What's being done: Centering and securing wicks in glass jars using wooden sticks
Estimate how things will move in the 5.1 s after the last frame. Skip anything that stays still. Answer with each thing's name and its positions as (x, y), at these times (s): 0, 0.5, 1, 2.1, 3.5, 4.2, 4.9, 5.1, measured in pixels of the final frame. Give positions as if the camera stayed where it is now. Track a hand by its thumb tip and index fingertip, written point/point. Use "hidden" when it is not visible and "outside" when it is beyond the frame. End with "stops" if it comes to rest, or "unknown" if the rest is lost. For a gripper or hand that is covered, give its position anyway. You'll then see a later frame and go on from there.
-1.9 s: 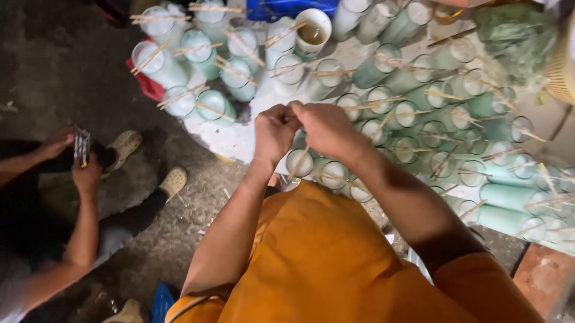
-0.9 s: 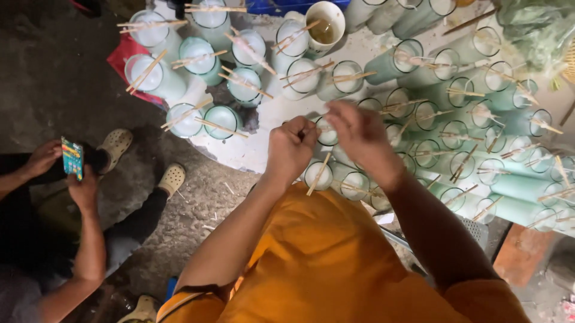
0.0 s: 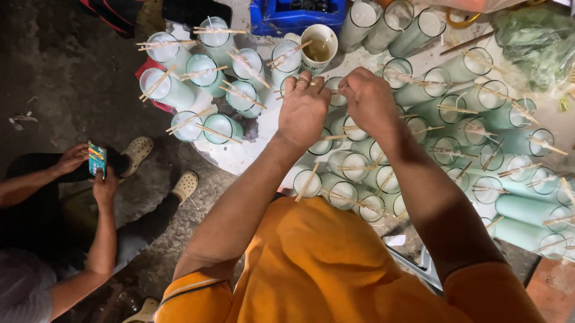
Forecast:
left hand: (325, 95)/(325, 100) (324, 95)/(325, 101) (324, 97)/(325, 101) (266, 109)/(273, 106) (282, 95)/(283, 99) (280, 95)/(284, 93) (293, 95)/(287, 91) (270, 133)/(266, 114)
right hand: (340, 87)/(345, 90) (333, 85)/(335, 75) (338, 98)/(332, 83) (301, 92)/(299, 79) (289, 84)/(292, 78) (295, 95)/(290, 85) (292, 95)/(276, 80) (286, 99)/(271, 83)

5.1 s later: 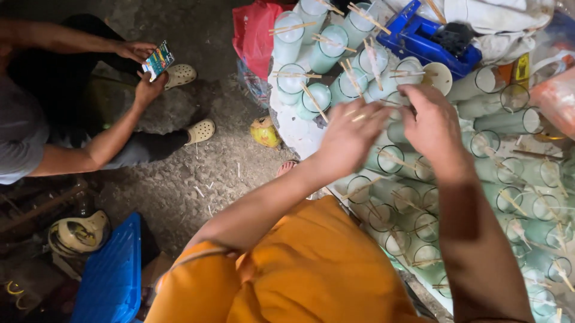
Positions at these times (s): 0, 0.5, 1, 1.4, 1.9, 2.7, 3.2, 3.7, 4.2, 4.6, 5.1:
teal glass candle jar with wick sticks: (314, 100) (314, 105) (336, 134) stops
left hand: (382, 127)/(393, 109) (315, 125)/(299, 104) (333, 153)/(319, 124) (330, 146)/(325, 128) (333, 131)/(329, 126) (330, 133)/(329, 130) (327, 132)/(326, 134) (328, 132)/(326, 132) stops
right hand: (400, 108)/(398, 87) (327, 117)/(329, 118) (350, 140)/(347, 132) (345, 139)/(345, 136) (342, 139)/(343, 136) (340, 136)/(340, 140) stops

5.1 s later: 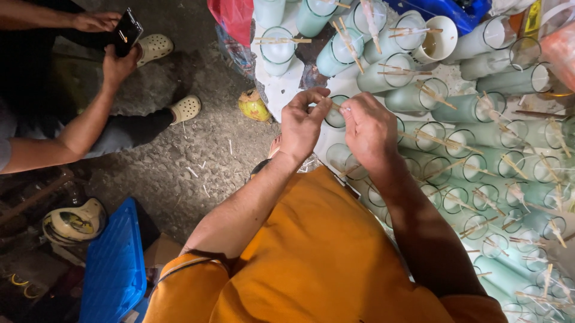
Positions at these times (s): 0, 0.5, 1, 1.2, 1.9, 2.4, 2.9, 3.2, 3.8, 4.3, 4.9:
teal glass candle jar with wick sticks: (337, 112) (338, 111) (336, 115) (336, 115) (335, 112) (337, 110) (340, 108) (343, 108) (359, 99) stops
pale blue glass candle jar with wick sticks: (277, 49) (277, 49) (277, 49) (277, 49) (277, 49) (277, 49) (277, 49) (277, 49) (277, 49) (284, 64) (316, 116)
left hand: (327, 102)/(325, 104) (331, 101)/(329, 102) (329, 100)/(327, 104) (330, 101)/(327, 103) (330, 101)/(327, 102) (332, 100)/(327, 103) (343, 129)/(331, 88) (339, 127)/(344, 91) (302, 114)/(283, 90) (295, 82)/(280, 40) (311, 135)/(318, 100)
right hand: (343, 106)/(343, 112) (345, 100)/(351, 100) (342, 105)/(335, 102) (343, 107)/(338, 97) (338, 110)/(335, 95) (345, 102)/(344, 98) (360, 109)/(354, 96) (442, 169)/(443, 169) (410, 224)/(414, 224) (336, 152)/(339, 148) (314, 111)/(317, 116)

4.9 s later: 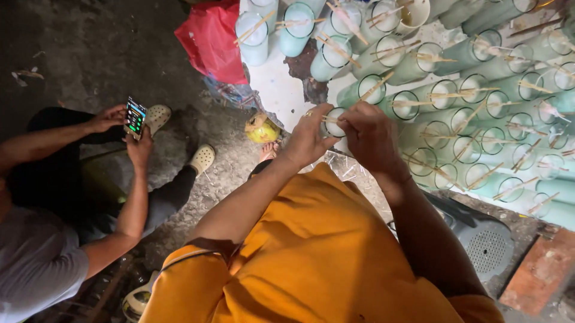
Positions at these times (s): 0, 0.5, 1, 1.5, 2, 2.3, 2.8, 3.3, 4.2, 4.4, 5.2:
pale blue glass candle jar with wick sticks: (336, 122) (337, 123) (337, 123) (336, 124) (333, 124) (334, 122) (332, 125) (345, 123) (355, 128) (355, 128) hidden
pale blue glass candle jar with wick sticks: (332, 56) (332, 56) (332, 56) (332, 56) (332, 56) (332, 56) (332, 56) (332, 56) (332, 56) (334, 55) (306, 109)
left hand: (337, 140)/(332, 108) (340, 145)/(332, 107) (327, 120)/(325, 110) (330, 119)/(324, 126) (328, 119)/(322, 125) (328, 118)/(321, 123) (327, 118)/(321, 124) (342, 125)/(331, 113) (334, 92)/(316, 55) (342, 76)/(325, 41) (302, 115)/(281, 88)
right hand: (337, 120)/(340, 123) (341, 122)/(344, 127) (340, 122)/(341, 127) (339, 116)/(344, 115) (332, 119)/(333, 123) (337, 129)/(329, 111) (334, 127)/(323, 109) (375, 104)/(365, 98) (387, 97)/(385, 94) (363, 95)/(361, 94) (309, 104)/(311, 99)

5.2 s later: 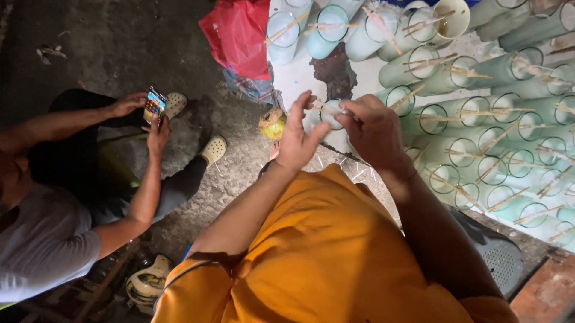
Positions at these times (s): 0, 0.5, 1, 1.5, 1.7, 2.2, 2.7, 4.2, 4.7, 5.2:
pale blue glass candle jar with wick sticks: (333, 116) (333, 116) (333, 117) (330, 119) (330, 119) (334, 116) (331, 117) (347, 128) stops
whitish glass candle jar with wick sticks: (283, 35) (283, 35) (283, 35) (283, 35) (283, 35) (283, 35) (283, 35) (287, 31) (301, 86) (303, 103)
left hand: (330, 123)/(310, 93) (330, 105)/(325, 101) (329, 104)/(324, 101) (328, 104)/(323, 101) (330, 104)/(324, 101) (331, 104)/(325, 100) (333, 104)/(327, 100) (298, 57)/(270, 20) (312, 100)/(293, 67) (307, 129)/(288, 92)
right hand: (338, 112)/(341, 107) (337, 111)/(340, 114) (338, 104)/(347, 97) (333, 118)/(329, 107) (332, 116)/(329, 106) (337, 117)/(335, 101) (334, 113)/(329, 108) unknown

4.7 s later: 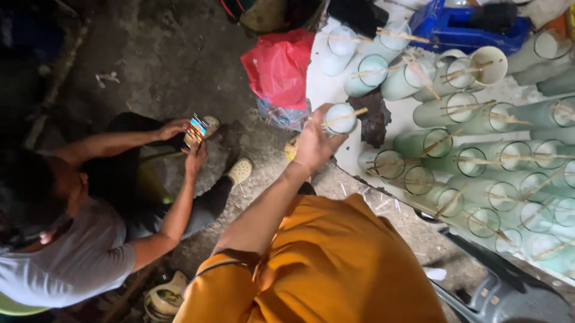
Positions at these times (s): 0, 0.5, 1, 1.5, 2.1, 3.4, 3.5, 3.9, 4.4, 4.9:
whitish glass candle jar with wick sticks: (340, 119) (343, 138) (344, 141) (344, 140) (340, 142) (350, 141) stops
teal glass candle jar with wick sticks: (368, 74) (368, 74) (368, 74) (368, 74) (368, 74) (368, 74) (368, 74) (367, 76) (361, 98) (361, 102)
left hand: (350, 133)/(333, 102) (346, 160)/(329, 126) (335, 136)/(331, 142) (336, 133)/(331, 142) (334, 134)/(327, 144) (341, 139)/(335, 146) (342, 139)/(333, 140) (343, 107)/(338, 83) (349, 97)/(346, 85) (353, 94)/(351, 85)
right hand: (487, 233)/(472, 195) (346, 142)/(348, 132) (344, 136)/(346, 140) (347, 133)/(351, 136) (339, 134)/(340, 134) (363, 92)/(368, 85) (364, 88)/(370, 78) (363, 86)/(373, 91) (353, 111)/(361, 117) (359, 97)/(362, 94)

